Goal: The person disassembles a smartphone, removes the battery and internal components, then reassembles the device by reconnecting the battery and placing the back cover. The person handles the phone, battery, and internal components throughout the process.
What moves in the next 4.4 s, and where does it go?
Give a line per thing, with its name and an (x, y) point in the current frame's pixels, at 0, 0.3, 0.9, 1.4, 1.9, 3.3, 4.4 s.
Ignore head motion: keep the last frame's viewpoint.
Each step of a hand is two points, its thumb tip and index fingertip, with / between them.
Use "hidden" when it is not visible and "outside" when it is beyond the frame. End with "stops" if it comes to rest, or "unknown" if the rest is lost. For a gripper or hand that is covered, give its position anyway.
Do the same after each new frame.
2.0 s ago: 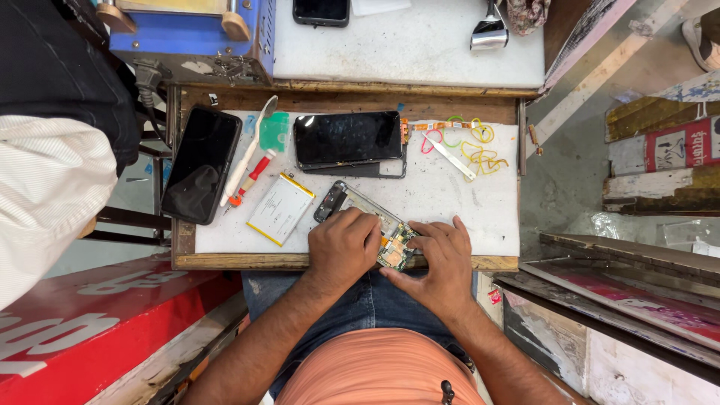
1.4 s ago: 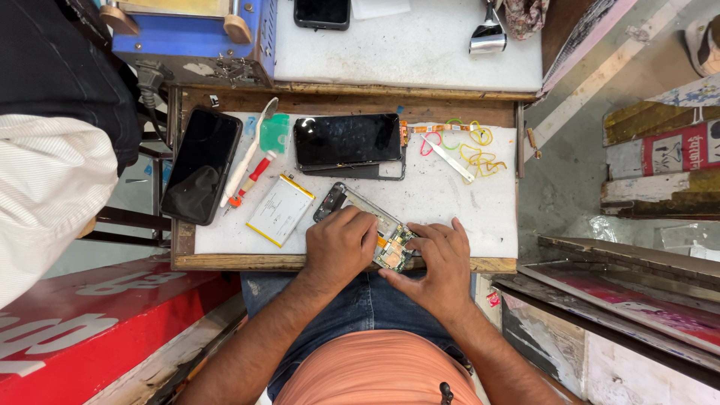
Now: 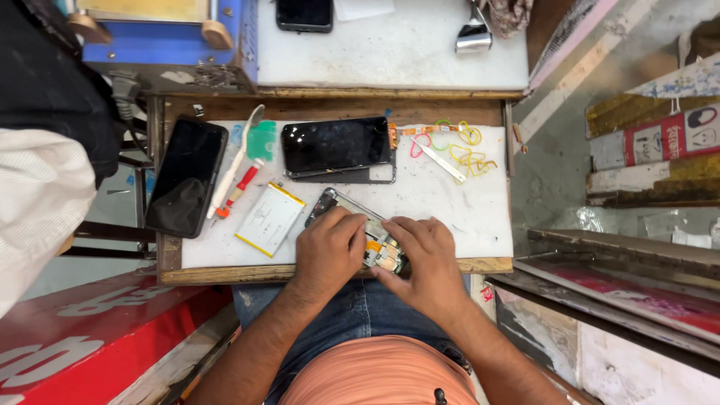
left hand: (361, 226)/(363, 218) (362, 227)/(361, 223) (360, 228)/(358, 224) (358, 227)/(356, 225) (359, 227)/(358, 223) (344, 208)/(344, 203) (340, 228)/(341, 218)
right hand: (380, 271)/(387, 222) (374, 275)/(384, 227) (371, 276)/(386, 240) (371, 275)/(385, 239) (371, 275)/(386, 240) (372, 271)/(387, 231) (381, 228)/(378, 221)

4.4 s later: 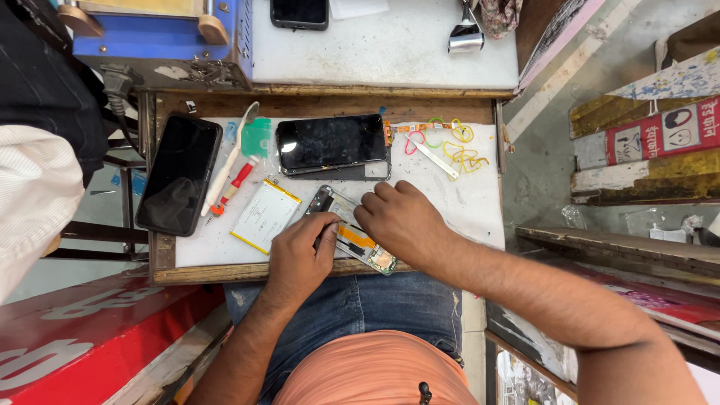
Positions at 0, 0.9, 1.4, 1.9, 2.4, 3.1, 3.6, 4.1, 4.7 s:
left hand: (334, 226)/(335, 216) (334, 217)/(332, 210) (360, 228)/(356, 222) (352, 226)/(347, 226) (355, 229)/(351, 230) (354, 226)/(349, 227) (348, 219)/(346, 218) (353, 219)/(350, 218) (360, 218)/(359, 216)
right hand: (375, 226)/(372, 219) (399, 215)/(401, 206) (391, 265)/(405, 229) (373, 279)/(390, 242) (372, 282)/(392, 245) (374, 280)/(395, 248) (374, 278)/(396, 248) (377, 277)/(399, 247) (380, 273)/(401, 243)

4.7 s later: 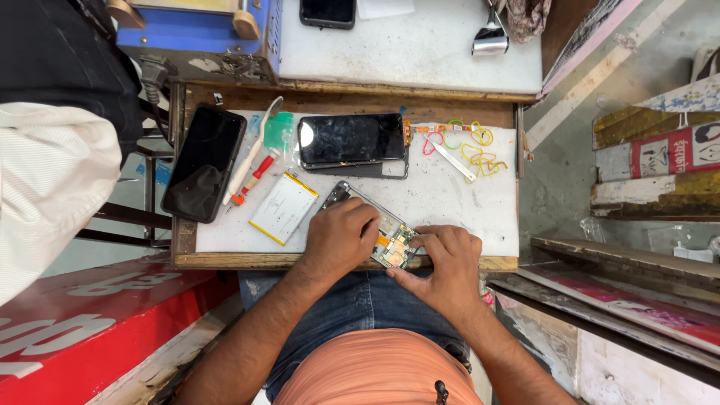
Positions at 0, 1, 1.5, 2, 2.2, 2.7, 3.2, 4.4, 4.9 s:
left hand: (374, 218)/(373, 215) (297, 158)/(296, 152) (330, 191)/(332, 190) (335, 202)/(339, 201) (342, 204)/(344, 202) (366, 212)/(364, 209) (366, 220)/(367, 213) (360, 223)/(366, 215) (374, 249)/(373, 243)
right hand: (391, 273)/(414, 245) (387, 239)/(377, 214) (386, 232)/(378, 217) (381, 222)/(381, 214) (382, 220)/(384, 214) (481, 201)/(485, 204) (381, 278)/(397, 229) (379, 276)/(394, 238) (391, 271)/(401, 240)

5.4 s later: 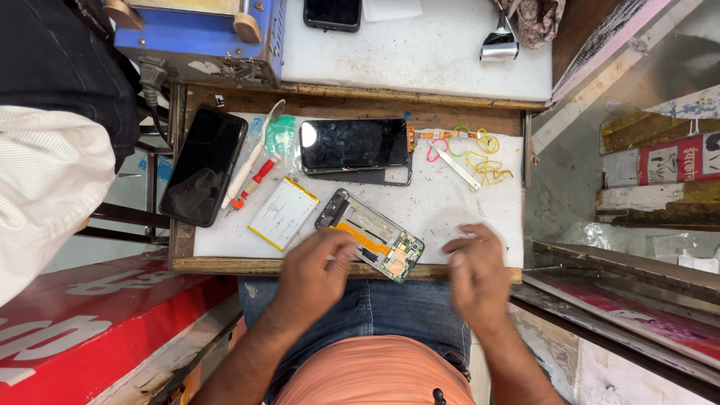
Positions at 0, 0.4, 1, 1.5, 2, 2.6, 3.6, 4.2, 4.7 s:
opened smartphone chassis with orange flex cable: (369, 235) (369, 235) (390, 230) (427, 208) (376, 220) (368, 228) stops
left hand: (354, 246)/(353, 241) (311, 223)/(309, 212) (340, 240)/(344, 234) (395, 272)/(401, 270) (353, 239)/(350, 233) (394, 227)/(390, 223) (387, 225)/(383, 224) stops
right hand: (454, 250)/(453, 263) (409, 282)/(423, 238) (435, 262)/(422, 236) (427, 229)/(442, 190) (390, 203)/(382, 186) (408, 255)/(421, 213) (404, 254)/(410, 230) stops

